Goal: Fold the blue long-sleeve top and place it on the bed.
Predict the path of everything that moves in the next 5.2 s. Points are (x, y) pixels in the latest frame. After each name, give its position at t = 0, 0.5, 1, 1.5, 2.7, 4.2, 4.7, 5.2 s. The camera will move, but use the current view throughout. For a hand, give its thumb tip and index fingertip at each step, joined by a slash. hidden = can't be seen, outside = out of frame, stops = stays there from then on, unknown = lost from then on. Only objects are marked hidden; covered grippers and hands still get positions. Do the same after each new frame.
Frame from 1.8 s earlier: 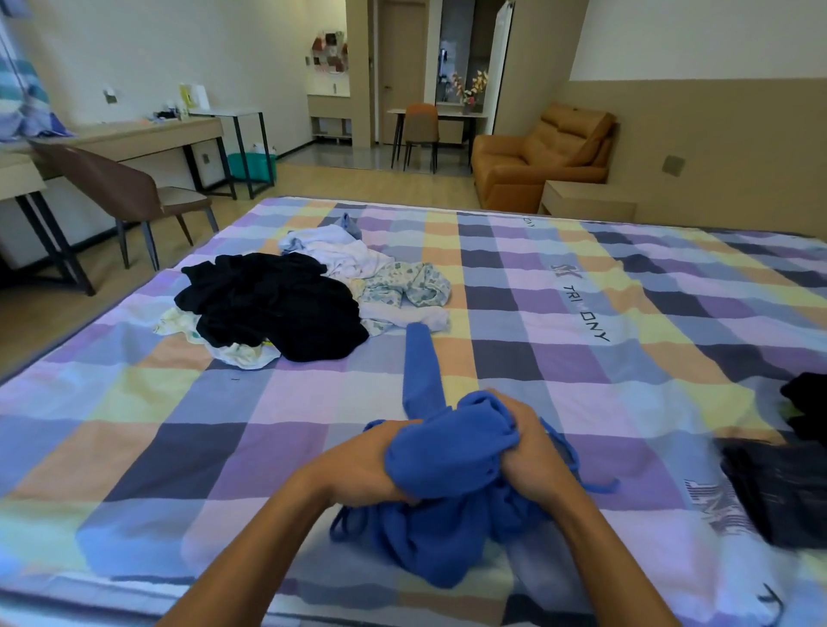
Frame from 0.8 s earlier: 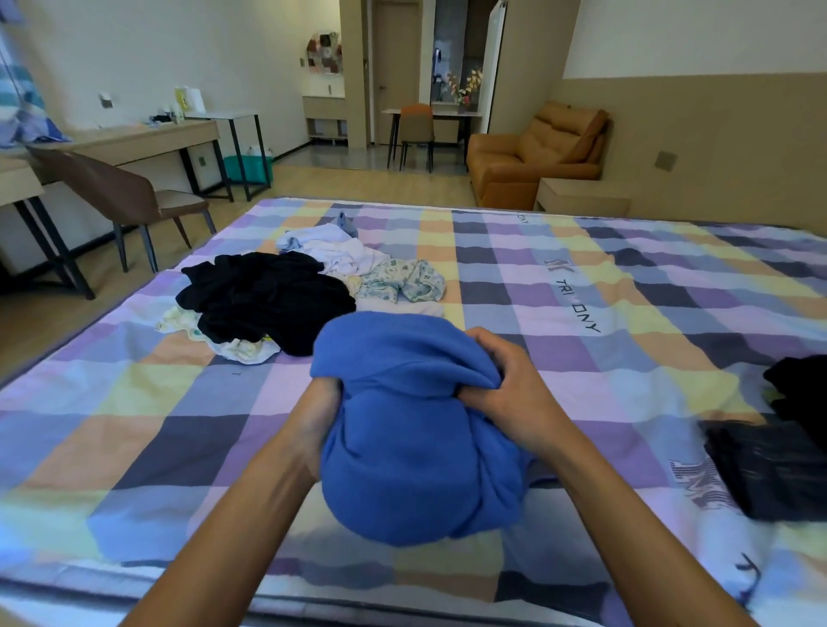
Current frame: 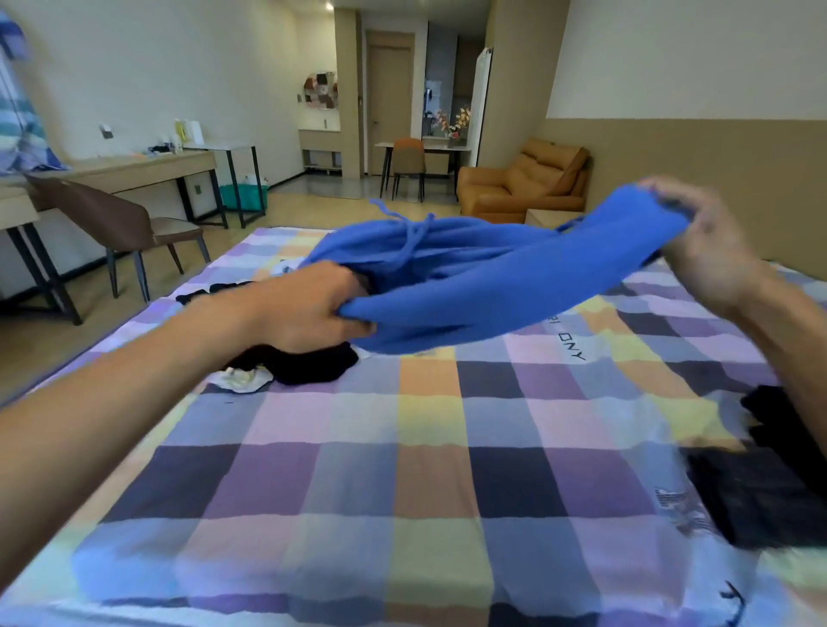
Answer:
blue long-sleeve top: (485, 278) (433, 489) (421, 489) (449, 323) (423, 279) (558, 328) (536, 421) (510, 415)
left hand: (372, 325)/(344, 330) (333, 481)/(314, 478) (317, 485)/(347, 460) (427, 348)/(373, 278) (420, 154)/(448, 126) (566, 264)/(568, 257) (416, 455)/(428, 430) (443, 377)/(430, 381)
right hand: (623, 226)/(611, 225) (528, 509)/(549, 504) (442, 437)/(447, 434) (503, 194)/(489, 178) (481, 198)/(485, 194) (654, 277)/(647, 279) (469, 520)/(475, 480) (510, 381)/(500, 383)

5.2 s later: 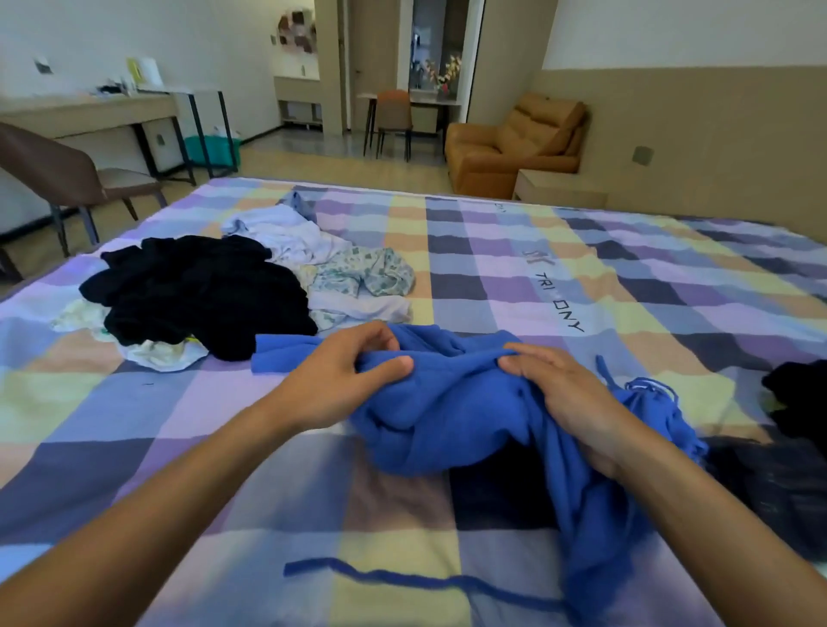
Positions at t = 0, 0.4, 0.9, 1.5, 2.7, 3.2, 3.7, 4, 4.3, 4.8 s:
blue long-sleeve top: (498, 407) (507, 425) (572, 449) (510, 431) (502, 469) (504, 482) (480, 449) (461, 428) (559, 470) (587, 481)
left hand: (410, 359)/(394, 362) (455, 463)/(424, 421) (412, 392)/(438, 402) (367, 389)/(401, 392) (385, 492)/(391, 524) (383, 462)/(398, 489) (443, 437)/(425, 454) (431, 330)/(411, 366) (417, 396)/(408, 427) (420, 402)/(446, 421)
right hand: (498, 362)/(485, 365) (524, 357)/(517, 393) (439, 426)/(457, 421) (479, 499)/(485, 489) (434, 516)/(426, 501) (453, 529)/(446, 551) (484, 404)/(472, 416) (460, 323)/(470, 334) (465, 447)/(437, 435) (435, 495)/(431, 446)

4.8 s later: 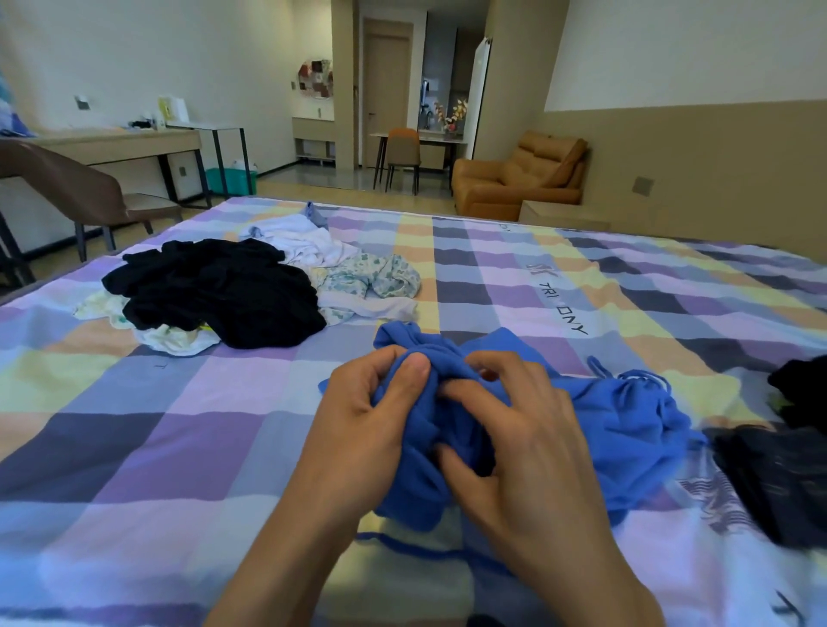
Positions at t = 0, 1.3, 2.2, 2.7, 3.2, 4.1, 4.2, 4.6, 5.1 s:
blue long-sleeve top: (588, 420) (534, 345) (514, 352) (512, 366) (509, 363) (529, 365) (526, 372) (554, 345) (526, 378)
left hand: (427, 349)/(452, 369) (442, 368)/(442, 373) (420, 345)/(449, 345) (452, 329)/(463, 332) (499, 293)/(482, 321) (410, 301)/(444, 302) (411, 302)/(445, 303) (410, 301)/(440, 302) (414, 368)/(406, 380)
right hand: (440, 443)/(437, 396) (451, 391)/(444, 353) (459, 385)/(470, 351) (524, 336)/(514, 368) (498, 285)/(504, 329) (482, 324)/(488, 332) (461, 343)/(482, 346) (437, 379)/(467, 391) (577, 292)/(555, 287)

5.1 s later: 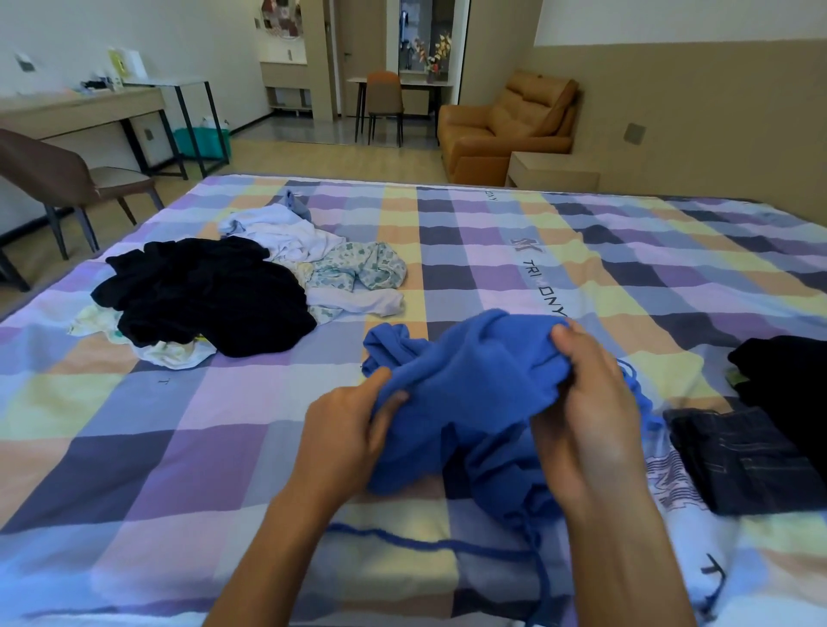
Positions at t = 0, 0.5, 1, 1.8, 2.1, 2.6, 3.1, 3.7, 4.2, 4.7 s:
blue long-sleeve top: (498, 401) (478, 415) (466, 409) (471, 412) (488, 395) (462, 419) (476, 415) (485, 402) (435, 414) (454, 438)
left hand: (398, 391)/(393, 398) (460, 352)/(441, 385) (383, 338)/(423, 334) (415, 422)/(435, 352) (351, 422)/(368, 408) (442, 356)/(439, 371) (383, 340)/(418, 332) (477, 459)/(466, 387) (213, 411)/(230, 354) (385, 464)/(427, 449)
right hand: (541, 329)/(523, 317) (474, 340)/(491, 380) (477, 379)/(482, 378) (463, 370)/(454, 375) (549, 331)/(540, 331) (463, 386)/(446, 390) (488, 380)/(490, 381) (461, 400)/(453, 406) (438, 412)/(434, 384) (473, 389)/(439, 349)

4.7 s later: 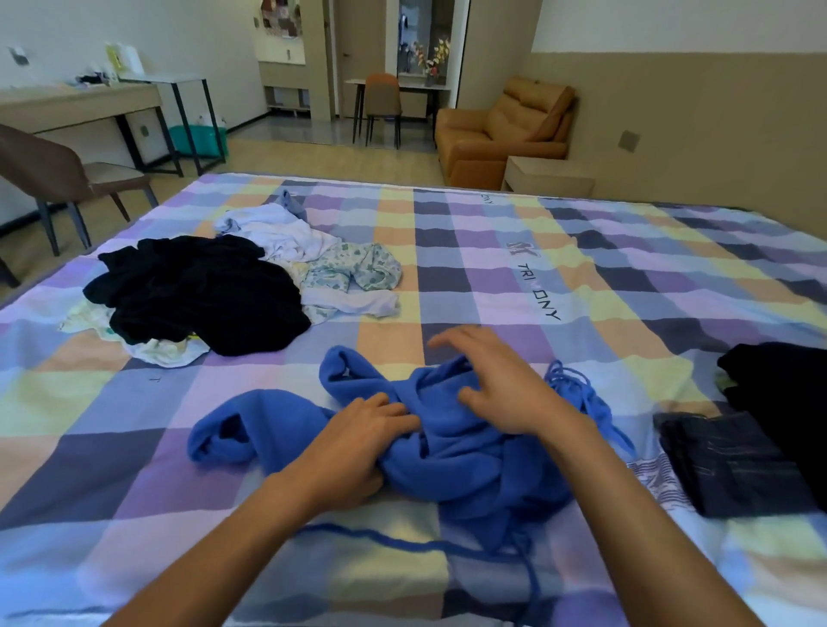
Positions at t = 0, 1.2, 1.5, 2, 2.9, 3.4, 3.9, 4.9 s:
blue long-sleeve top: (446, 440) (401, 395) (383, 385) (381, 387) (372, 411) (407, 398) (408, 408) (406, 420)
left hand: (377, 464)/(418, 450) (417, 296)/(407, 331) (415, 254)/(421, 288) (390, 267)/(425, 295) (416, 344)/(398, 331) (459, 403)/(435, 378) (408, 364)/(401, 384) (403, 362)/(389, 396)
right hand: (465, 391)/(432, 350) (465, 304)/(466, 343) (427, 355)/(429, 320) (410, 358)/(455, 288) (395, 399)/(412, 416) (466, 369)/(495, 370) (482, 411)/(483, 375) (435, 442)/(437, 404)

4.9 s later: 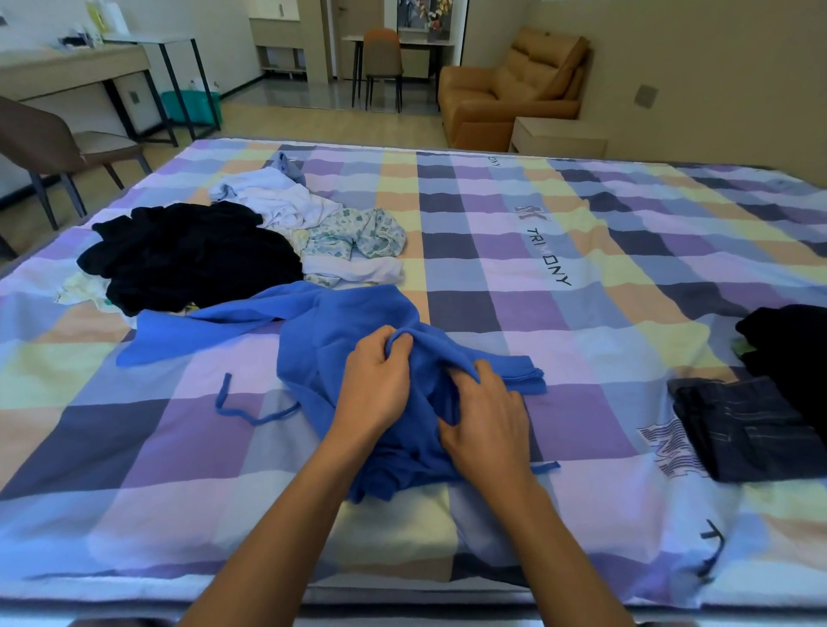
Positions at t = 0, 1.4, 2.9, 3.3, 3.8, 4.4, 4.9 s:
blue long-sleeve top: (413, 388) (362, 358) (353, 358) (385, 372) (348, 357) (362, 352) (357, 358)
left hand: (409, 329)/(396, 364) (476, 380)/(443, 353) (450, 397)/(461, 335) (342, 372)/(372, 346) (484, 341)/(442, 371) (431, 364)/(456, 358) (403, 342)/(436, 348)
right hand: (443, 410)/(444, 371) (511, 326)/(506, 342) (468, 364)/(470, 381) (572, 329)/(572, 325) (517, 357)/(519, 377) (493, 386)/(503, 385) (478, 409)/(478, 369)

